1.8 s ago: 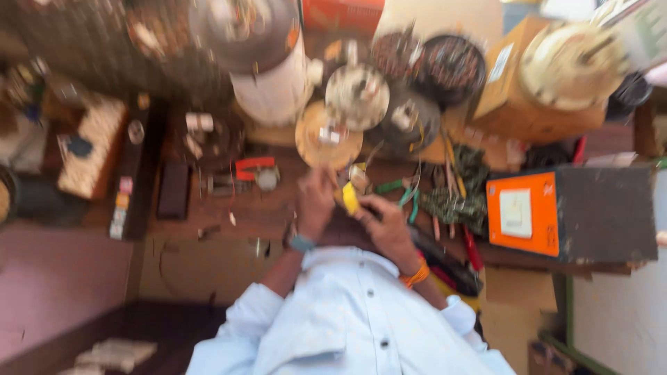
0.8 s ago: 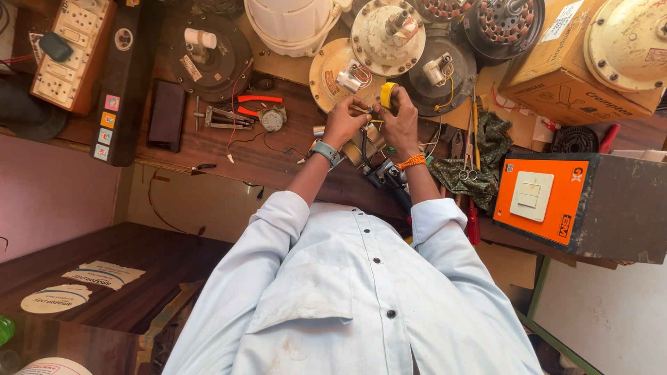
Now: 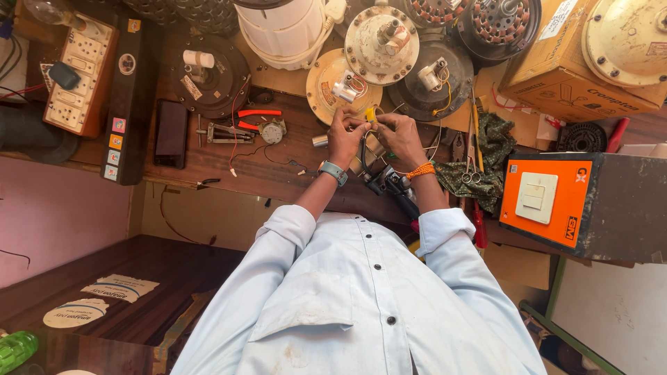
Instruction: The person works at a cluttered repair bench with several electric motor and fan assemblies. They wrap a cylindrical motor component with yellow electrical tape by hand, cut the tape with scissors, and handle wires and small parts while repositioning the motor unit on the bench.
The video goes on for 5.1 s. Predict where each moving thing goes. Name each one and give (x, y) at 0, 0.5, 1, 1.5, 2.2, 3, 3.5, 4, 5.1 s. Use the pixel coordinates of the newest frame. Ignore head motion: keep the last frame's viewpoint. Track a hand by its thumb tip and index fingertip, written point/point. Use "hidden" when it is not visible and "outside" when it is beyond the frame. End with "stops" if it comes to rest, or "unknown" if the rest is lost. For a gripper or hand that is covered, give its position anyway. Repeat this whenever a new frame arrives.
yellow electrical tape roll: (371, 115) (375, 126) (375, 133) (371, 128) (384, 129) (381, 129) (380, 129) (377, 125) (385, 121)
left hand: (368, 123)/(356, 112) (370, 123)/(369, 118) (368, 121)/(365, 118) (368, 120)/(370, 116) (376, 122)/(375, 116) (372, 116)/(378, 118) (371, 129)/(372, 124) (370, 125)/(366, 124) (372, 125)/(372, 96)
right hand: (376, 127)/(376, 122) (380, 132)/(378, 124) (380, 152)/(378, 136) (392, 128)/(369, 119) (383, 120)/(381, 114) (390, 132)/(391, 111) (387, 132)/(387, 122) (382, 125)/(387, 114) (401, 132)/(390, 87)

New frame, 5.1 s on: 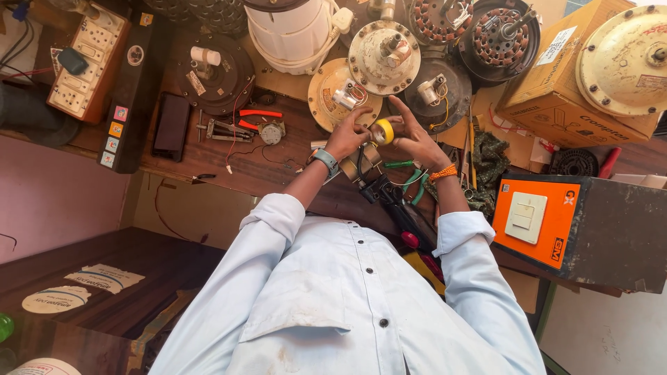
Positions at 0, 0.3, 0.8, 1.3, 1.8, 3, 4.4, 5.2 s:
yellow electrical tape roll: (382, 131) (378, 124) (376, 135) (381, 140) (376, 121) (375, 119) (376, 127) (372, 137)
left hand: (371, 135)/(373, 107) (363, 136)/(362, 111) (367, 129)/(362, 119) (371, 130)/(368, 129) (374, 132)/(368, 126) (375, 135)/(372, 132) (365, 117)/(373, 125) (370, 130)/(365, 129)
right hand: (398, 143)/(390, 99) (389, 136)/(375, 102) (388, 137)/(371, 107) (390, 140)/(379, 111) (388, 134)/(373, 99) (386, 134)/(372, 99) (390, 137)/(377, 105) (377, 151)/(368, 130)

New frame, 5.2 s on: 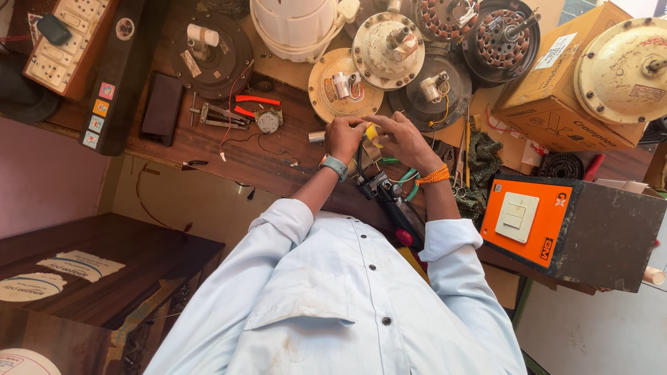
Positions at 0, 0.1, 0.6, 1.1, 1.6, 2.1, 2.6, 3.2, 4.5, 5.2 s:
yellow electrical tape roll: (371, 131) (373, 125) (381, 119) (372, 137) (367, 134) (379, 147) (383, 139) (378, 141) (400, 137) (400, 137)
metal scissors: (466, 169) (466, 169) (466, 169) (466, 169) (460, 176) (457, 177) (459, 187) (416, 151) (456, 170) (457, 170)
thin white wire: hidden hidden hidden hidden (406, 176) (406, 176) (406, 176) (406, 176) (406, 176) (385, 140)
left hand: (368, 124)/(362, 123) (368, 123)/(363, 118) (378, 128)/(367, 113) (364, 121)/(364, 119) (356, 124)/(357, 121) (374, 144)/(376, 139) (374, 140)/(375, 133) (374, 137)/(378, 134) (356, 122)/(352, 121) (339, 114)/(340, 122)
right hand: (375, 145)/(368, 124) (376, 145)/(372, 108) (386, 137)/(379, 94) (372, 161)/(374, 121) (458, 200)/(462, 191) (452, 194)/(463, 184) (454, 207)/(468, 190) (435, 182)/(442, 149) (456, 189)/(460, 183) (390, 136)/(387, 132)

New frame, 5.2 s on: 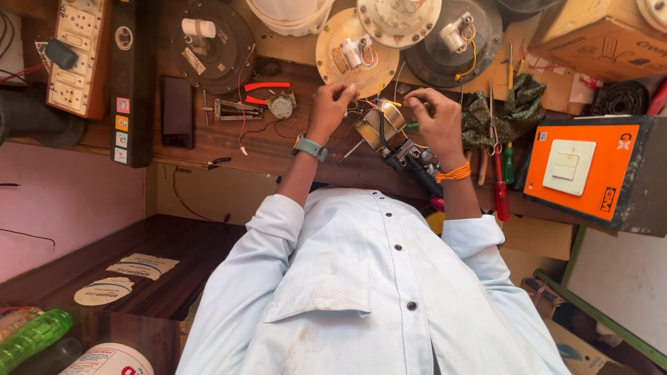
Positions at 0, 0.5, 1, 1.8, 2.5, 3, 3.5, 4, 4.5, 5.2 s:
thin white wire: (407, 107) (399, 127) (395, 130) (399, 135) (387, 140) (392, 118) (396, 127) (431, 138) (431, 138) (425, 136)
left hand: (353, 85)/(356, 92) (374, 93)/(368, 95) (373, 90)/(369, 88) (374, 103)/(374, 101) (342, 135)/(345, 135) (321, 148)/(320, 146) (365, 117)/(363, 103) (364, 115)/(365, 107) (367, 112)/(365, 107) (372, 105)/(370, 103)
right hand: (412, 99)/(408, 95) (416, 120)/(410, 118) (412, 129)/(407, 127) (419, 133)/(414, 131) (405, 134)/(401, 132) (416, 112)/(410, 111) (425, 118)/(419, 115) (456, 131)/(450, 130) (457, 127)/(450, 125) (439, 120)/(432, 117)

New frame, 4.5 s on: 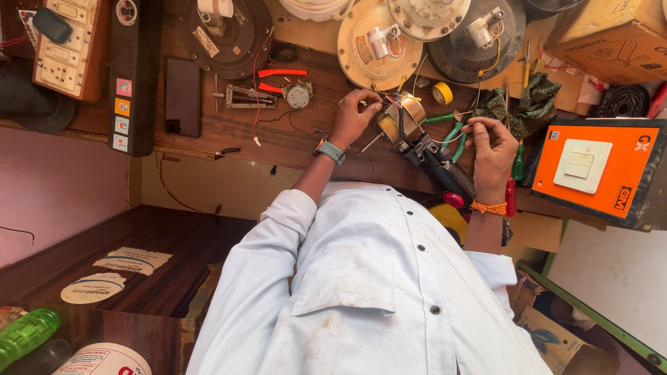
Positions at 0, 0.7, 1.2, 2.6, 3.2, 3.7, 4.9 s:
thin white wire: (459, 134) (452, 131) (418, 107) (402, 98) (406, 92) (406, 93) (406, 98)
left hand: (380, 105)/(378, 100) (386, 98)/(384, 95) (401, 88)/(396, 86) (398, 96)/(398, 91) (401, 95)/(400, 87) (406, 98)/(416, 68) (402, 98)/(402, 82)
right hand: (477, 123)/(469, 121) (461, 116)/(453, 113) (426, 106)/(419, 103) (401, 98)/(405, 97) (414, 94)/(414, 84) (413, 90)/(415, 86) (416, 94)/(417, 89)

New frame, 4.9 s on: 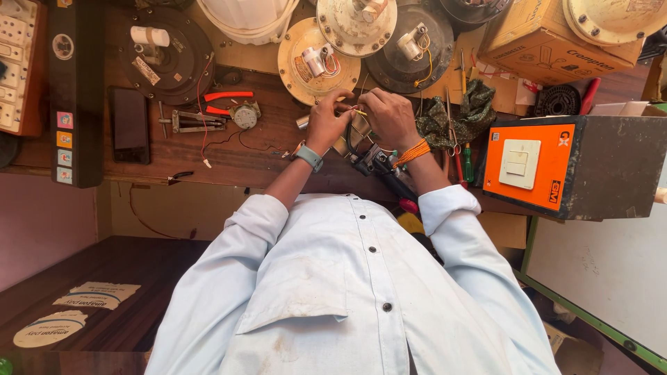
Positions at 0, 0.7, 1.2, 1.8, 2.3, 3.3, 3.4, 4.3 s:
yellow electrical tape roll: (385, 104) (385, 104) (385, 104) (394, 124) (370, 138) (367, 144) (367, 143) (368, 136)
thin white wire: (355, 111) (399, 146) (392, 149) hidden hidden hidden hidden hidden
left hand: (352, 111)/(351, 96) (342, 107)/(343, 102) (335, 108)/(338, 105) (374, 148)/(376, 122) (364, 143)/(355, 103) (364, 154)/(371, 121) (365, 153)/(374, 126) (354, 133)/(352, 125)
right hand: (361, 106)/(362, 102) (412, 114)/(402, 119) (394, 114)/(404, 103) (407, 127)/(387, 123) (380, 154)/(372, 136) (374, 152)/(370, 132) (372, 153)/(369, 135) (355, 154)/(366, 140)

